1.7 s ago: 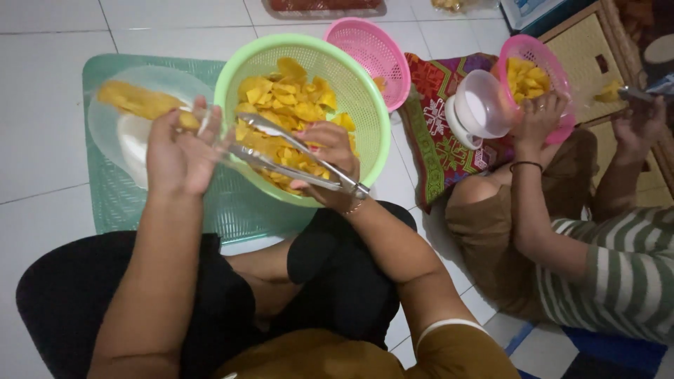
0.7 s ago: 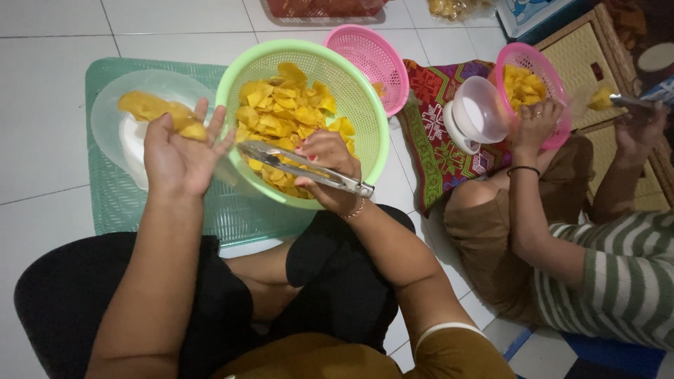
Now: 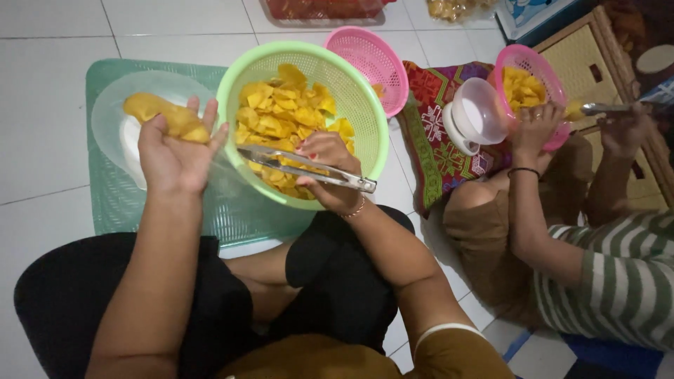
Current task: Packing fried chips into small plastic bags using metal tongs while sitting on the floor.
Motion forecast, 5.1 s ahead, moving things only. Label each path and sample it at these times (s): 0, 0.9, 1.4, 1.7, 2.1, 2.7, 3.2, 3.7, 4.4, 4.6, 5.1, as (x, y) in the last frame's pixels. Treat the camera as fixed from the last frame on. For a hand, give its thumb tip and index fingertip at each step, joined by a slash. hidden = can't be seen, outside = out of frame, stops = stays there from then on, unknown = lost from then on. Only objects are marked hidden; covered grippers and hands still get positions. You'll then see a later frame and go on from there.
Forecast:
metal tongs: (307, 168) (363, 111) (343, 120) (341, 125) (341, 121) (352, 113) (345, 118) (337, 121) (336, 123) (333, 125) (350, 116)
left hand: (156, 117)/(172, 105) (153, 117)/(164, 111) (162, 116)/(168, 111) (163, 117)/(169, 111) (166, 118)/(172, 112) stops
right hand: (292, 183)/(309, 165) (359, 109)/(369, 97) (330, 121)/(349, 102) (330, 128)/(346, 105) (328, 125)/(341, 110) (342, 109)/(351, 104) (335, 114)/(350, 112) (332, 117)/(341, 113) (334, 120)/(343, 114) (328, 119)/(335, 113) (342, 114)/(351, 107)

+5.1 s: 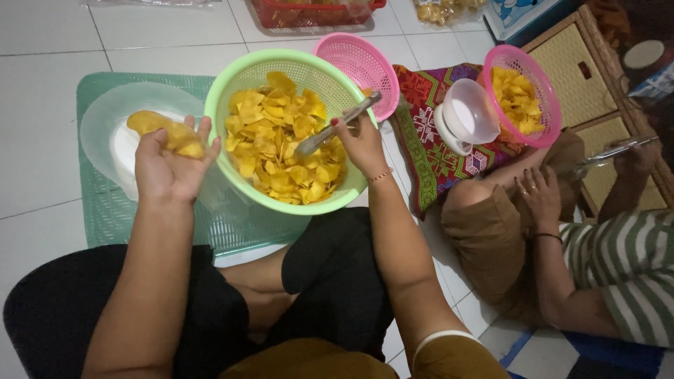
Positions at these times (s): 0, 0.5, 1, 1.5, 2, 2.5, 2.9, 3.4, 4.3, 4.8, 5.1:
metal tongs: (339, 123) (329, 128) (316, 138) (306, 149) (321, 132) (348, 117) (344, 120) (332, 132) (340, 124) (330, 132) (332, 129)
left hand: (161, 131)/(168, 126) (161, 130)/(168, 125) (161, 131)/(169, 126) (163, 131)/(169, 126) (164, 132)/(171, 126) (158, 134)/(170, 126) (155, 140)/(167, 124) (155, 140)/(164, 125) (157, 141)/(163, 127) (159, 140)/(166, 127) (146, 140)/(156, 123)
right hand: (331, 121)/(340, 114) (332, 119)/(326, 117) (307, 137)/(319, 120) (289, 159)/(306, 130) (305, 137)/(311, 127) (340, 114)/(345, 101) (329, 128)/(333, 112) (317, 142)/(320, 127) (320, 133)/(326, 118) (313, 147)/(315, 127) (312, 144)/(318, 127)

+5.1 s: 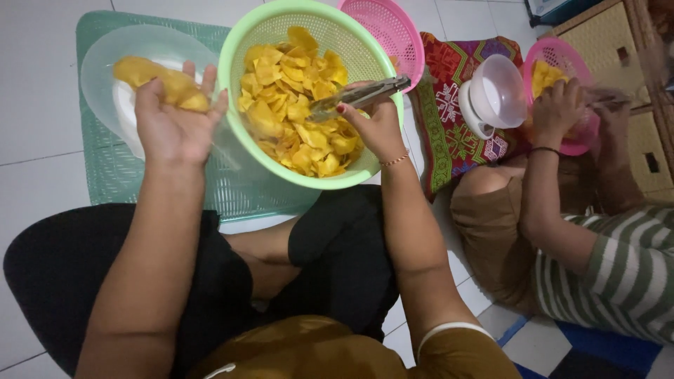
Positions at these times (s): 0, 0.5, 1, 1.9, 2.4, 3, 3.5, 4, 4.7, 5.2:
metal tongs: (360, 97) (385, 96) (354, 130) (346, 137) (352, 132) (345, 154) (357, 185) (337, 171) (332, 107) (364, 71)
clear plastic bag of chips: (183, 94) (163, 88) (182, 87) (217, 92) (221, 94) (213, 100) (224, 117) (196, 118) (164, 88) (160, 88)
left hand: (155, 87)/(166, 69) (114, 84)/(130, 66) (142, 83)/(162, 61) (194, 87)/(212, 69) (191, 91)/(197, 82) (162, 80)/(179, 53) (177, 90)/(192, 78) (140, 112)/(171, 80) (136, 68)/(150, 62) (123, 74)/(143, 59)
right hand: (337, 112)/(345, 93) (376, 102)/(374, 87) (326, 144)/(338, 118) (316, 145)/(333, 123) (324, 139)/(347, 110) (315, 165)/(333, 141) (316, 195)/(343, 164) (299, 183)/(312, 164) (296, 132)/(307, 80) (352, 77)/(359, 64)

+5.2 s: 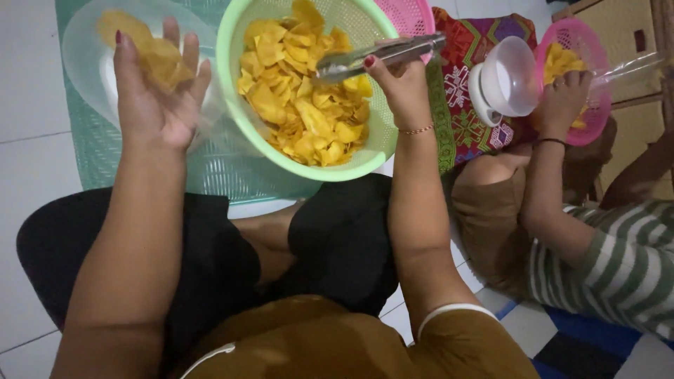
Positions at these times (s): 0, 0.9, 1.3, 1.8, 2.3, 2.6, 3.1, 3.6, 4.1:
metal tongs: (381, 56) (378, 97) (389, 91) (402, 78) (397, 77) (410, 75) (409, 104) (402, 103) (341, 96)
clear plastic bag of chips: (160, 63) (134, 59) (138, 60) (147, 62) (150, 62) (150, 62) (149, 61) (140, 55) (190, 64)
long yellow fried chip: hidden hidden hidden (333, 74) (328, 90) (334, 87) (297, 91) (281, 99) (244, 81)
left hand: (119, 45)/(141, 30) (103, 54)/(110, 29) (108, 52)/(110, 28) (118, 50)/(117, 29) (122, 49)/(120, 28) (124, 51)/(120, 31) (113, 49)/(124, 26) (106, 48)/(110, 21) (169, 60)/(155, 33)
right hand: (368, 61)/(375, 47) (365, 96)/(375, 95) (378, 88)/(386, 84) (389, 74)/(398, 74) (391, 70)/(397, 72) (398, 65)/(410, 66) (414, 107)/(418, 91) (397, 98)/(401, 93) (356, 93)/(345, 96)

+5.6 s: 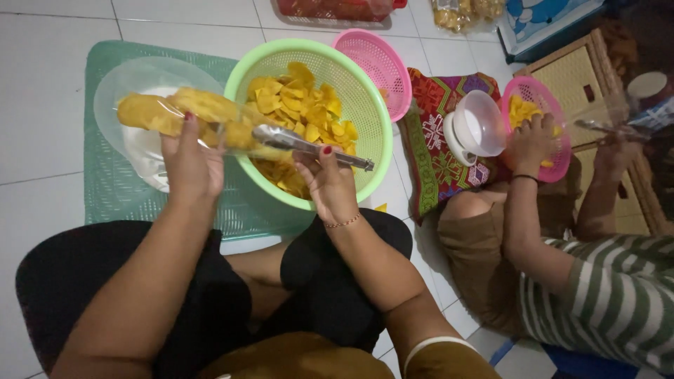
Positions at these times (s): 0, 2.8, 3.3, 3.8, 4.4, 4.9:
metal tongs: (313, 148) (440, 206) (402, 99) (355, 100) (336, 117) (319, 122)
small yellow chip piece: (381, 207) (410, 183) hidden hidden hidden hidden
right hand: (330, 146)/(323, 150) (440, 209)/(451, 206) (378, 112)/(401, 89) (340, 106)/(350, 97) (321, 128)/(330, 104) (308, 132)/(311, 114)

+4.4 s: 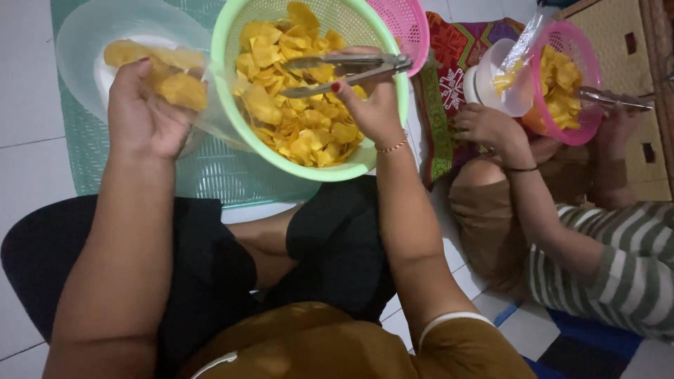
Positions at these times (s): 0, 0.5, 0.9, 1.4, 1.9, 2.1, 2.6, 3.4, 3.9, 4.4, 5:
metal tongs: (348, 72) (326, 78) (311, 84) (338, 84) (336, 80) (346, 67) (360, 85) (392, 115) (303, 144) (278, 138) (304, 126)
clear plastic bag of chips: (176, 82) (177, 84) (179, 85) (179, 85) (179, 83) (181, 83) (181, 84) (177, 84) (188, 86) (181, 76) (154, 64)
yellow fried chip: hidden hidden hidden hidden hidden hidden (294, 102) (275, 118) (217, 92) (200, 68) (168, 47)
left hand: (143, 68)/(167, 51) (145, 71)/(171, 54) (149, 71)/(173, 55) (148, 70)/(172, 56) (147, 67)/(172, 54) (149, 67)/(173, 53) (150, 67)/(174, 56) (146, 65)/(171, 53) (150, 66)/(172, 55) (158, 67)/(171, 53) (127, 55)/(146, 46)
right hand: (328, 85)/(341, 55) (312, 91)/(316, 67) (301, 98)/(302, 64) (326, 100)/(326, 77) (319, 92)/(321, 75) (339, 75)/(345, 57) (350, 95)/(356, 77) (392, 138)/(411, 104) (289, 152)/(297, 144) (263, 145)/(275, 136) (289, 142)/(316, 123)

